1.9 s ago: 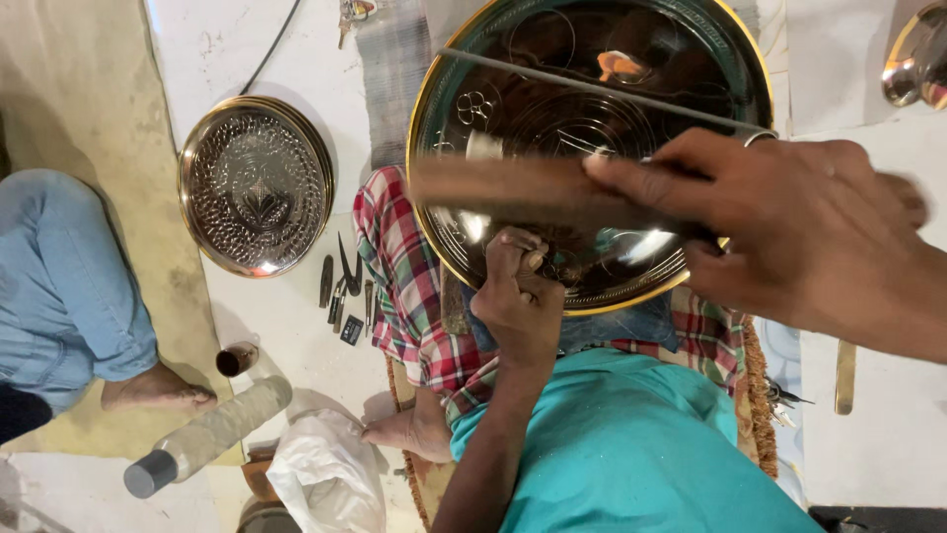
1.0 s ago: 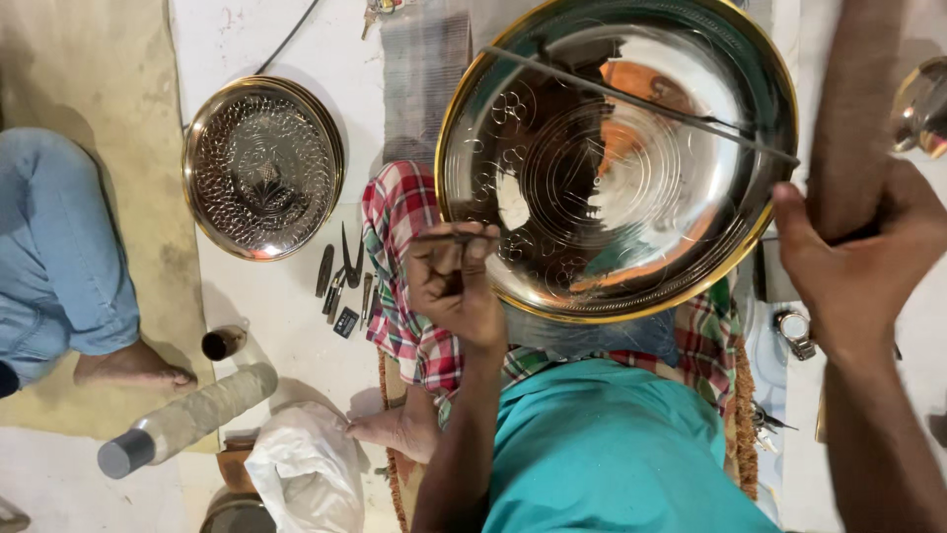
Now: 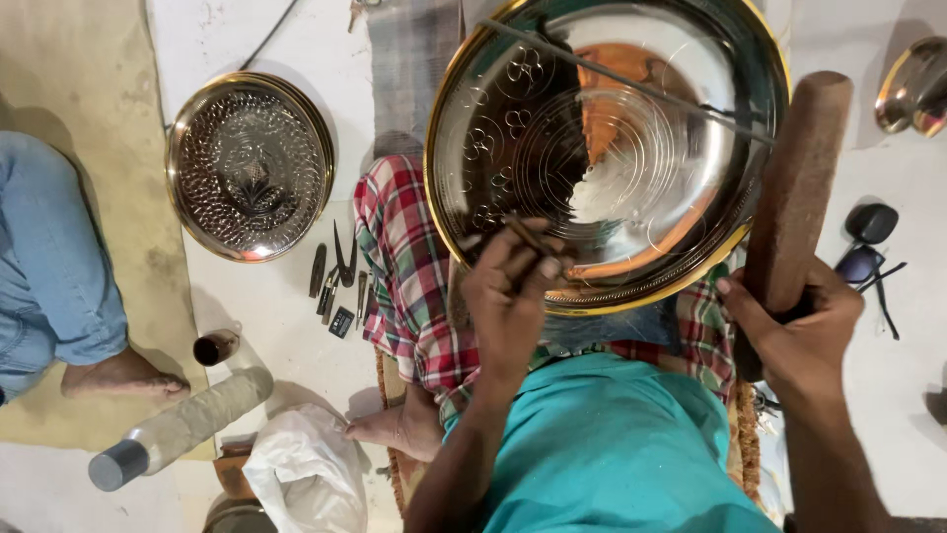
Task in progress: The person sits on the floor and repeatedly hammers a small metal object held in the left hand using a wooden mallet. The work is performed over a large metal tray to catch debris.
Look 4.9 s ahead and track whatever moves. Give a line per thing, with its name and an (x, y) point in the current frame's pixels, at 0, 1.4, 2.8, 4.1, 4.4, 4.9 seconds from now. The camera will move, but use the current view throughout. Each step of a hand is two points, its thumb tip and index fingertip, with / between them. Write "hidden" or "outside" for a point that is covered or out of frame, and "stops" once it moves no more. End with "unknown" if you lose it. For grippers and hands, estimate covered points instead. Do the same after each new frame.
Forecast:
wooden mallet: (789, 215) (611, 210) (716, 287) (673, 358) (664, 339) (717, 208)
small metal chisel: (533, 240) (542, 267) (581, 272) (586, 288) (577, 282) (542, 272)
left hand: (552, 254)/(543, 222) (546, 304)/(550, 269) (546, 300)/(581, 271) (532, 289)/(596, 292) (555, 317)/(585, 282) (522, 306)/(548, 262)
right hand: (727, 282)/(741, 276) (693, 274)/(619, 181) (706, 371)/(721, 310) (685, 410)/(711, 368) (697, 401)/(722, 341) (733, 323)/(728, 248)

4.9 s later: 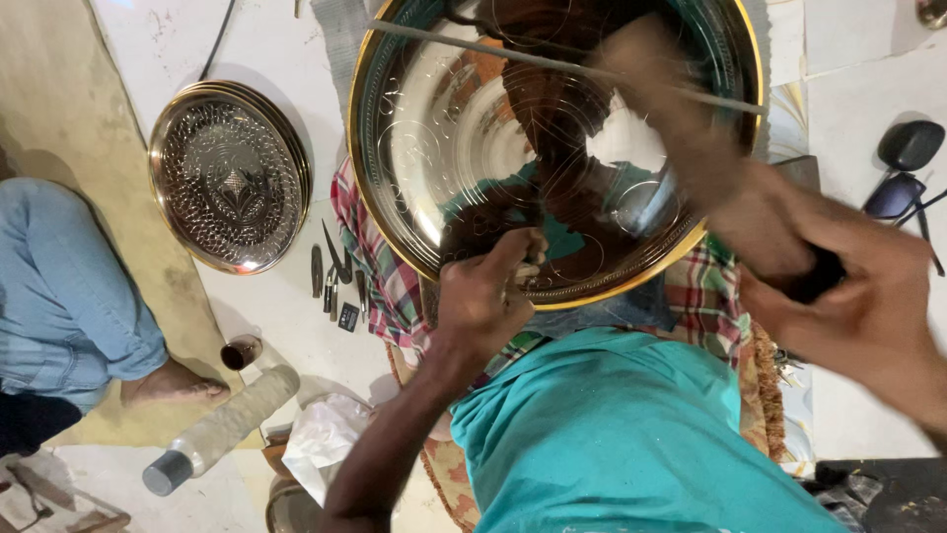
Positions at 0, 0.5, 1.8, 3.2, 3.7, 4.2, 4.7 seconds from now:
wooden mallet: (710, 163) (618, 197) (585, 196) (630, 227) (649, 244) (670, 306) (680, 315)
small metal chisel: (533, 249) (503, 258) (510, 259) (545, 248) (563, 248) (577, 263) (584, 268)
left hand: (517, 285)/(537, 238) (510, 266)/(510, 260) (504, 269)/(513, 255) (524, 279)/(547, 246) (522, 280)/(556, 238) (522, 282)/(581, 246) (536, 275)/(593, 259)
right hand: (738, 287)/(720, 210) (713, 242)/(613, 160) (679, 251)/(585, 163) (724, 279)/(678, 196) (710, 324)/(694, 234) (691, 376)/(710, 312) (704, 359)/(719, 326)

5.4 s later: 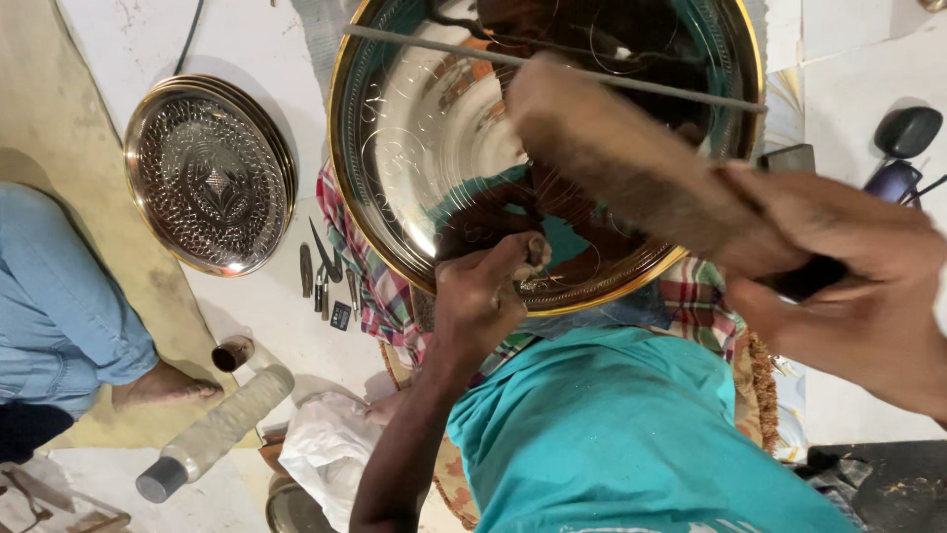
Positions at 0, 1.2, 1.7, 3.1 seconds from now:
wooden mallet: (666, 185) (591, 207) (589, 214) (649, 179)
small metal chisel: (534, 252) (521, 260) (509, 267) (535, 212)
left hand: (505, 275)/(536, 242) (511, 284)/(514, 233) (510, 275)/(501, 251) (527, 234)/(534, 193)
right hand: (739, 284)/(728, 174) (699, 258)/(598, 187) (698, 251)/(621, 183) (701, 269)/(713, 180)

